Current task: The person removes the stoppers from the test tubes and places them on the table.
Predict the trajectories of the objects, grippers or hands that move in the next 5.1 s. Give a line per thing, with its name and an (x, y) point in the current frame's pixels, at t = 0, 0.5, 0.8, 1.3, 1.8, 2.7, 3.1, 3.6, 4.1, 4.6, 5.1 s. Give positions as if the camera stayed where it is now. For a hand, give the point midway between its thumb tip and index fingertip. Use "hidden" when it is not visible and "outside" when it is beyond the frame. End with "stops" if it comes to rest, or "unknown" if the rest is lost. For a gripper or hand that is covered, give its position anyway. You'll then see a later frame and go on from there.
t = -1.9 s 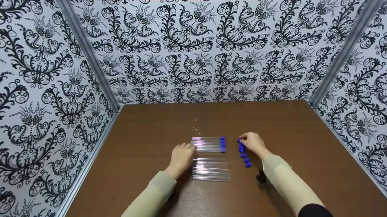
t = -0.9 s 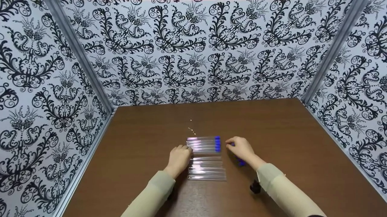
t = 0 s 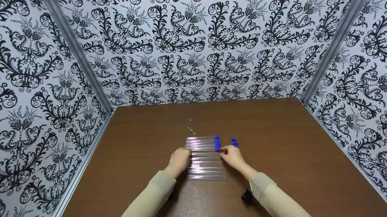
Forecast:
blue stopper: (217, 149) (217, 149) (217, 149) (217, 149) (218, 150) (222, 143) (223, 143) (223, 143) (221, 145) stops
left hand: (188, 157) (185, 158) (183, 155) (187, 154) (187, 151) (188, 145) stops
right hand: (222, 154) (222, 154) (221, 154) (221, 153) (221, 153) (225, 147) (223, 145) (222, 146) (222, 147) (222, 148) (222, 151)

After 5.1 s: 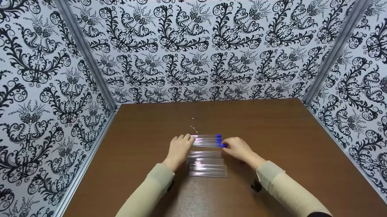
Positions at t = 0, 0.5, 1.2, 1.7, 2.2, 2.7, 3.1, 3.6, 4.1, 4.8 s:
blue stopper: (224, 145) (224, 145) (225, 144) (227, 142) (228, 141) (229, 141) (230, 141) (231, 139) (234, 137) (237, 133)
right hand: (223, 149) (225, 147) (227, 146) (229, 144) (229, 143) (229, 142) (231, 142) (232, 140) (235, 138) (238, 135)

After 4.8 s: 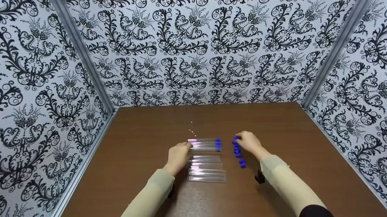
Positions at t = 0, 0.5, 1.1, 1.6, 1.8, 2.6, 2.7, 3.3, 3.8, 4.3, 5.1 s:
blue stopper: (236, 137) (234, 138) (234, 138) (225, 137) (225, 137) (224, 139) (224, 139) (230, 137) hidden hidden hidden
right hand: (237, 139) (235, 140) (235, 140) (235, 139) (230, 136) (222, 141) (222, 141) (230, 141) (236, 143) stops

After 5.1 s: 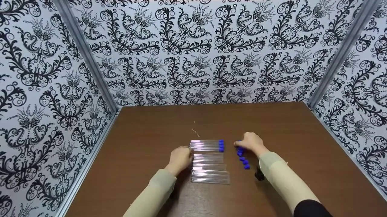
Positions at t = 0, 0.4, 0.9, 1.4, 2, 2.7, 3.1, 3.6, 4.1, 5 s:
clear test tube: (207, 150) (207, 150) (207, 150) (207, 150) (206, 150) (208, 143) stops
blue stopper: (222, 150) (222, 150) (222, 150) (222, 150) (222, 150) (225, 142) (226, 141) stops
left hand: (192, 156) (190, 153) (192, 150) (192, 152) (193, 150) (193, 145) (194, 145) (196, 144) stops
right hand: (241, 146) (239, 142) (229, 151) (225, 155) (224, 156) (227, 146) (228, 142) (227, 144) stops

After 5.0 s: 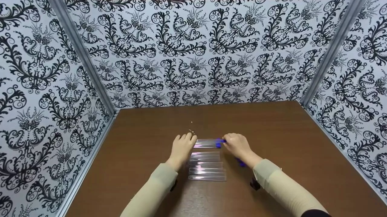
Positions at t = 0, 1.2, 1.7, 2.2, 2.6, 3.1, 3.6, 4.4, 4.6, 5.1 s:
blue stopper: (224, 141) (225, 141) (226, 142) (227, 140) (226, 139) (226, 139) (226, 139) (232, 136) stops
right hand: (226, 142) (227, 143) (228, 144) (228, 142) (227, 140) (227, 140) (227, 141) (234, 137) stops

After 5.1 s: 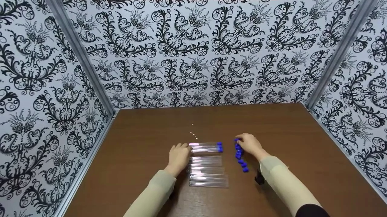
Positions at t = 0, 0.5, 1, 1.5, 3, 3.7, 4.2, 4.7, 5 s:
blue stopper: (220, 151) (220, 151) (220, 151) (220, 151) (220, 151) (221, 150) (222, 146) (224, 144) (225, 143)
left hand: (191, 153) (192, 153) (191, 155) (191, 157) (191, 153) (190, 151) (190, 148) (191, 144) (192, 144)
right hand: (238, 141) (238, 142) (239, 143) (235, 144) (223, 156) (222, 154) (224, 152) (227, 150) (229, 145)

